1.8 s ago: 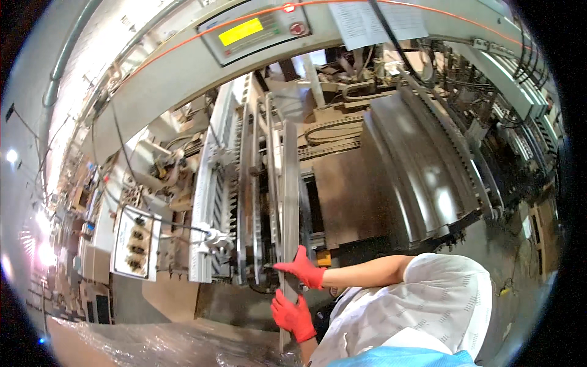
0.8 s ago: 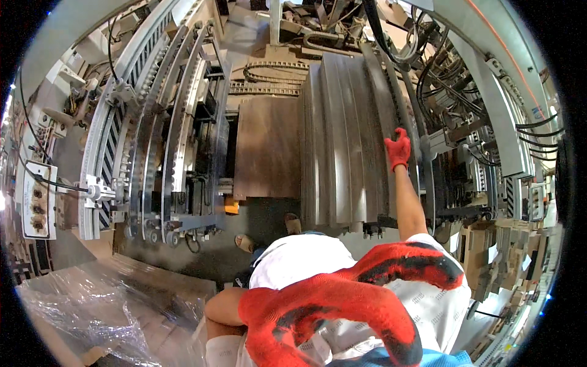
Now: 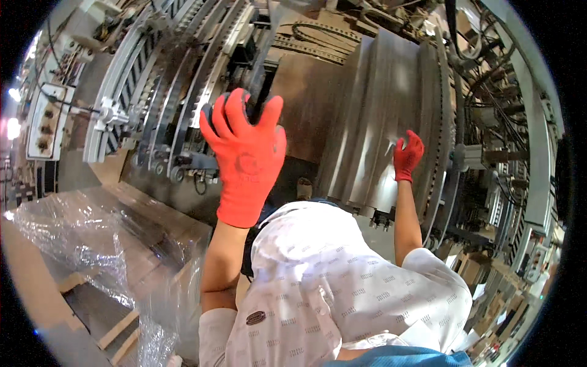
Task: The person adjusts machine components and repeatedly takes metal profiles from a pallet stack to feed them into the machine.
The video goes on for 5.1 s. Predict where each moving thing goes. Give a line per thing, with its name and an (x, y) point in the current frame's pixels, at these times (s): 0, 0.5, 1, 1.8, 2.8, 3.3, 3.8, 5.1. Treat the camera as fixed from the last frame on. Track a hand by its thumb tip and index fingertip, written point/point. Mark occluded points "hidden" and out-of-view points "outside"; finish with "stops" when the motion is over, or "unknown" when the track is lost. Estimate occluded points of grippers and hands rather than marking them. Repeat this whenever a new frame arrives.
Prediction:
long grey strip: hidden hidden hidden hidden hidden hidden (90, 361) (102, 285)
left hand: (275, 127)/(276, 102) (256, 171)/(247, 159) (246, 234)/(246, 224) (238, 227)/(238, 223) (134, 242)/(103, 232) (105, 248)/(72, 251) (56, 290)/(60, 306) (103, 276)/(100, 285)
right hand: (402, 141)/(409, 132) (357, 127)/(361, 116) (337, 129)/(339, 117) (345, 143)/(348, 131) (319, 151)/(319, 139) (305, 149)/(303, 136) (280, 144)/(273, 132) (142, 154)/(142, 155)

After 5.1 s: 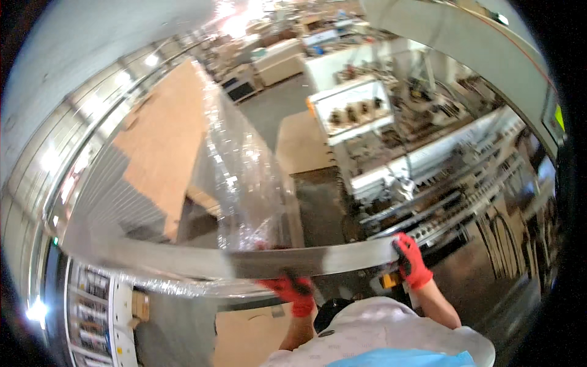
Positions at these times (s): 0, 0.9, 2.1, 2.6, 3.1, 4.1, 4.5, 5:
long grey strip: (252, 263) (383, 209) (376, 213) (379, 208) (383, 207) (387, 205) (416, 202) (495, 308)
left hand: (280, 276)/(252, 262) (286, 246)/(286, 242) (316, 247)/(311, 240) (307, 245)/(301, 229) (303, 237)/(302, 228) (314, 240)/(311, 221) (318, 259)/(318, 239) (422, 344)/(443, 325)
right hand: (395, 241)/(391, 238) (412, 198)/(419, 195) (421, 201)/(425, 199) (428, 221)/(431, 211) (425, 222)/(426, 214) (397, 266)/(397, 263) (385, 278)/(390, 268) (474, 312)/(483, 322)

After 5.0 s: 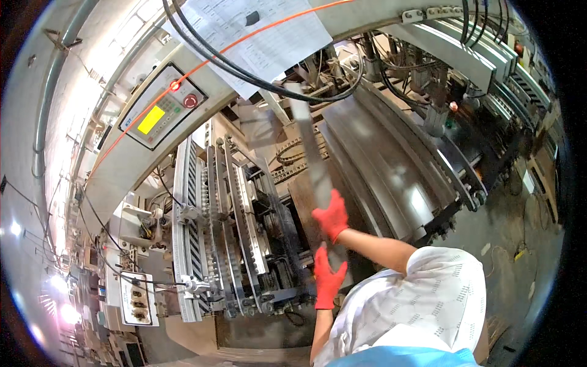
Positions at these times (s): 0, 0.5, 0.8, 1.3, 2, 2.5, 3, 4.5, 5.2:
long grey strip: (319, 182) (407, 143) (409, 145) hidden hidden hidden hidden hidden hidden
long grey strip: hidden hidden hidden hidden hidden hidden outside (230, 290) (234, 293)
left hand: (344, 262)/(323, 247) (336, 284)/(321, 273) (334, 286)/(317, 277) (308, 308)/(289, 307) unknown
right hand: (317, 210)/(334, 191) (408, 149)/(411, 135) (412, 150)/(414, 139) (398, 164)/(396, 157) (259, 327)/(255, 328) (254, 343)/(249, 345) (221, 336)/(208, 335) (225, 255)/(223, 248) (227, 252)/(225, 247)

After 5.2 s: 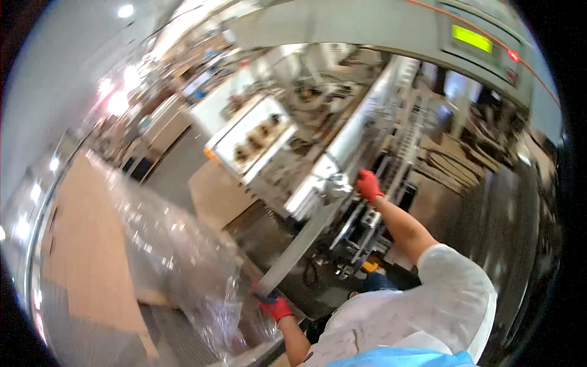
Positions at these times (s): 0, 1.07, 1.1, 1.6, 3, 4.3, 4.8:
long grey strip: (323, 216) (320, 214) (320, 214) (328, 212) (455, 222) hidden hidden
left hand: (271, 291)/(258, 291) outside outside (296, 280)/(278, 263) (403, 298)/(406, 284) (408, 299)/(403, 285) (112, 320)/(101, 328)
right hand: (360, 180)/(362, 175) (376, 175)/(375, 167) (376, 176)/(374, 168) (376, 198)/(374, 194) (470, 215)/(483, 216) (503, 258)/(507, 250) (416, 244)/(414, 239)

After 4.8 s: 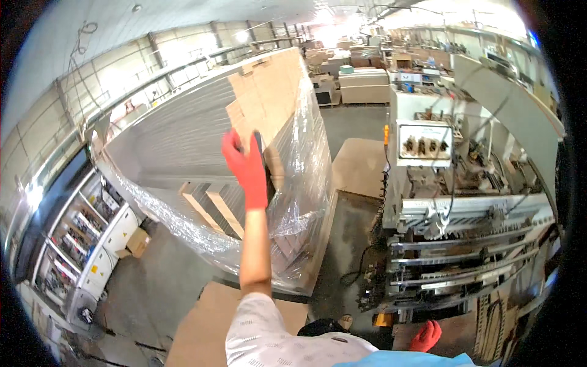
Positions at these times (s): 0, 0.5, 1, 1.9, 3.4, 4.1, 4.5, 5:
long grey strip: hidden (182, 176) (182, 187) (371, 265) (421, 238) (411, 240) (412, 238) (411, 245)
left hand: (256, 137)/(238, 133) (242, 179)/(224, 173) (217, 196)/(206, 200) (334, 264)/(333, 257) (332, 243)/(329, 232) (330, 244)/(331, 238) (340, 255)/(337, 240) (333, 247)/(336, 234)
right hand: (427, 328)/(431, 322) (400, 282)/(401, 276) (390, 279)/(389, 274) (422, 264)/(415, 255) (452, 250)/(461, 246) (454, 250)/(462, 244) (451, 258)/(456, 253) (451, 277)/(454, 270)

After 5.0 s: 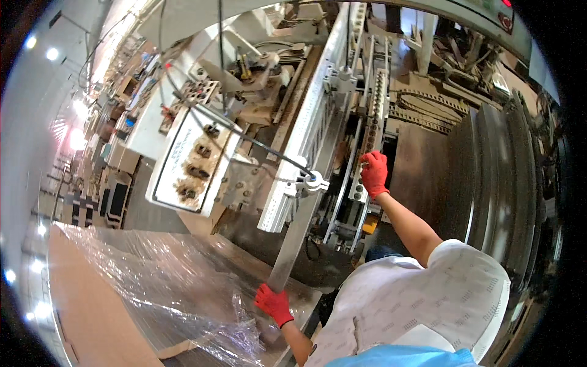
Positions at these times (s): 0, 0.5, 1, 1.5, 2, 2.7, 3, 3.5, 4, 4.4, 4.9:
long grey strip: (309, 202) (305, 198) (307, 195) (332, 170) (468, 158) (523, 196) hidden hidden hidden hidden hidden
long grey strip: hidden hidden hidden hidden hidden hidden hidden outside outside (305, 315) (320, 198)
left hand: (280, 291)/(266, 286) (279, 290)/(265, 285) (287, 270)/(271, 263) (322, 283)/(305, 271) (414, 249)/(413, 228) (417, 260)/(417, 241) (393, 265)/(383, 253) outside outside (293, 339)/(268, 327) (265, 318)/(253, 317)
right hand: (370, 166)/(364, 160) (366, 166)/(363, 161) (363, 208)/(360, 205) (348, 255)/(346, 238) (453, 177)/(470, 172) (523, 201)/(529, 197) (518, 198)/(519, 193) (423, 211)/(420, 205) (350, 299)/(338, 295) (361, 243)/(345, 244) (332, 162)/(338, 155)

